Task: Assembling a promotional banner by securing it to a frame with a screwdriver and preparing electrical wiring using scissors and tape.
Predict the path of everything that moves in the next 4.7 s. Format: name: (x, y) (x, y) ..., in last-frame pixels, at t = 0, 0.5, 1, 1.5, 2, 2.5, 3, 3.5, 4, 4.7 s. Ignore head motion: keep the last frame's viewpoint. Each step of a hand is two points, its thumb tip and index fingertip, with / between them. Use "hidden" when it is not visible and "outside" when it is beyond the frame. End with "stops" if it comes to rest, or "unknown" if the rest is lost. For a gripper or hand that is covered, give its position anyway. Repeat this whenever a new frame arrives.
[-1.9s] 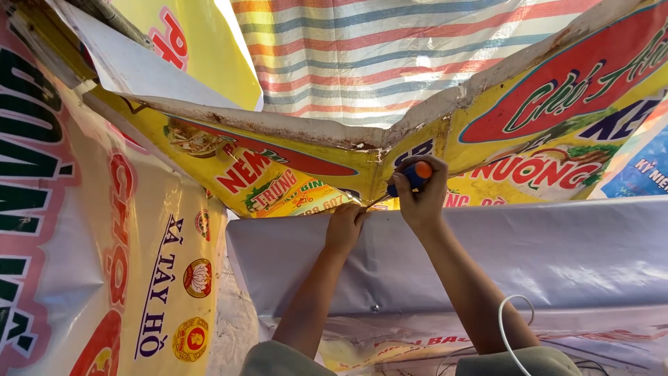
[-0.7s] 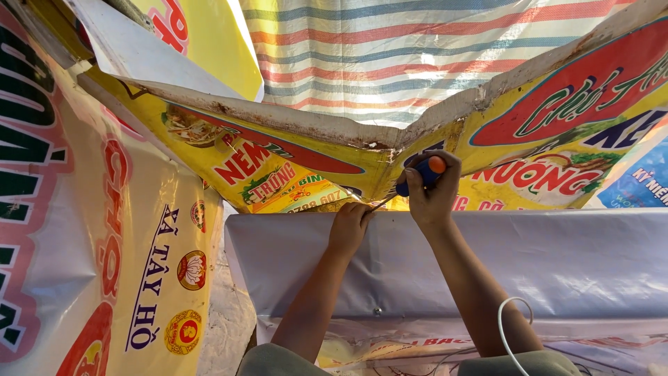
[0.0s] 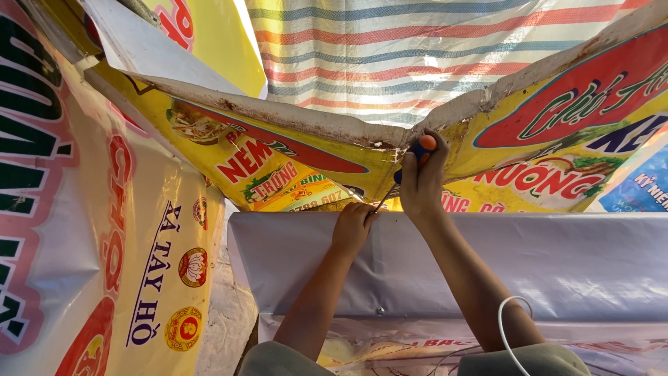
blue and orange screwdriver: (408, 167) (400, 167) (393, 170) (384, 165) (379, 172) (388, 171) (392, 170) (382, 172) (380, 177) (384, 173)
left hand: (378, 216)/(375, 212) (378, 219)/(377, 212) (366, 221)/(375, 215) (367, 224)/(374, 214) (367, 223)/(374, 214) (369, 222)/(375, 213) (369, 223)/(376, 214) (371, 223)/(376, 214) (331, 209)/(322, 214) (352, 226)/(348, 214)
right hand: (413, 153)/(427, 133) (386, 156)/(426, 130) (396, 151)/(400, 119) (364, 151)/(400, 133) (372, 175)/(376, 136) (378, 158)/(395, 129) (378, 161)/(412, 147) (366, 157)/(394, 135) (374, 182)/(369, 149) (377, 168)/(390, 139)

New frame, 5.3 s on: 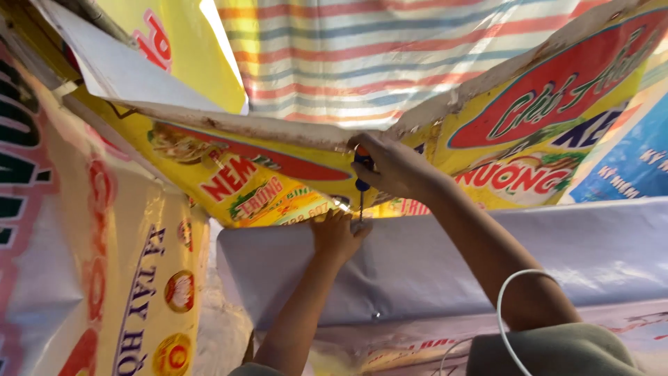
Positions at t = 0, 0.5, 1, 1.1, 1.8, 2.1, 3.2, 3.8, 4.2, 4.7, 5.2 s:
blue and orange screwdriver: (362, 175) (358, 173) (360, 173) (358, 173) (363, 175) (348, 174) stops
right hand: (356, 164)/(355, 141) (349, 166)/(364, 148) (345, 155)/(375, 148) (343, 162)/(371, 146) (350, 160)/(376, 149) (357, 165)/(342, 136) (341, 175)/(351, 144) (340, 154)/(366, 137) (349, 161)/(359, 133) (350, 171)/(348, 141) (354, 167)/(336, 142)

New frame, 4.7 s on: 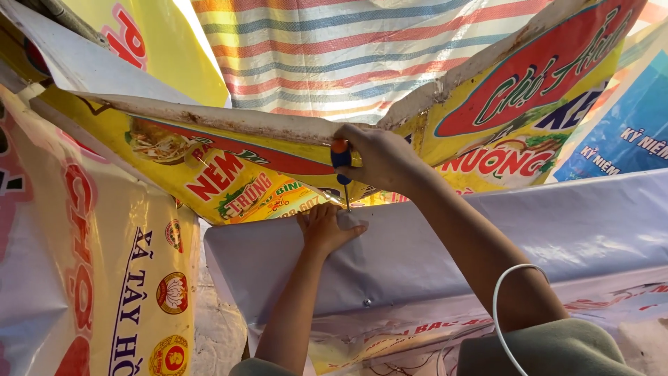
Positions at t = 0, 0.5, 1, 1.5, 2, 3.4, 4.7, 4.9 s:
blue and orange screwdriver: (342, 170) (347, 170) (356, 164) (350, 162) (355, 161) (591, 340) outside outside
left hand: (365, 226)/(341, 211) (365, 226)/(342, 209) (365, 224)/(342, 208) (365, 222)/(341, 207) (367, 220)/(341, 206) (362, 234)/(332, 220) (396, 248)/(379, 223) (394, 256)/(383, 232)
right hand: (343, 170)/(338, 139) (347, 165)/(327, 141) (343, 150)/(367, 136) (331, 163)/(351, 136) (341, 151)/(366, 133) (659, 334)/(615, 317) outside outside

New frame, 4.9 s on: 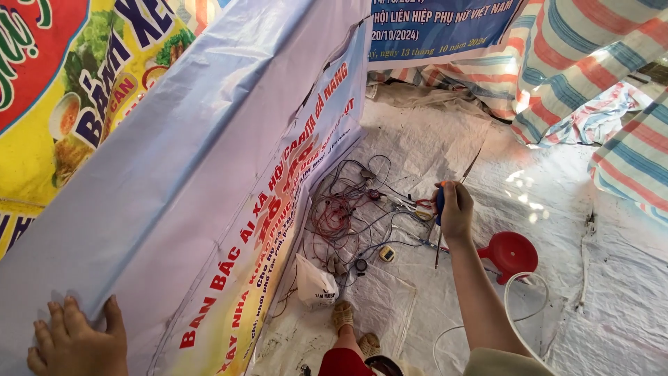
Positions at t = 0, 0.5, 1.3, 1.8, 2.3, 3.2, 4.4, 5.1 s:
blue and orange screwdriver: (439, 214) (436, 197) (496, 84) outside outside outside outside outside
right hand: (449, 183)/(438, 187) (443, 164)/(430, 170) (491, 66)/(500, 57) outside outside outside outside outside

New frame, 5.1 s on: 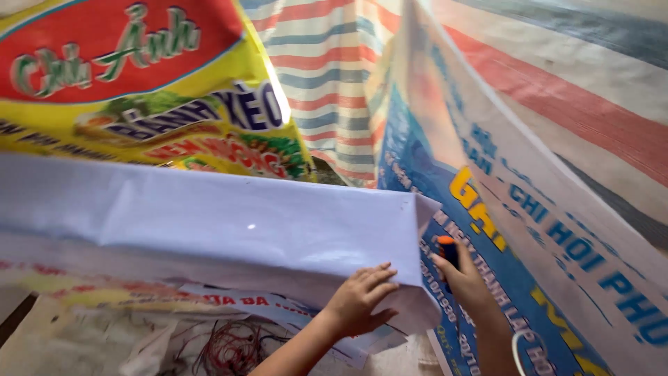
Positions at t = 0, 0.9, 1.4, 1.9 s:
blue and orange screwdriver: (450, 269) outside outside outside
right hand: (436, 258)/(446, 240) outside outside outside

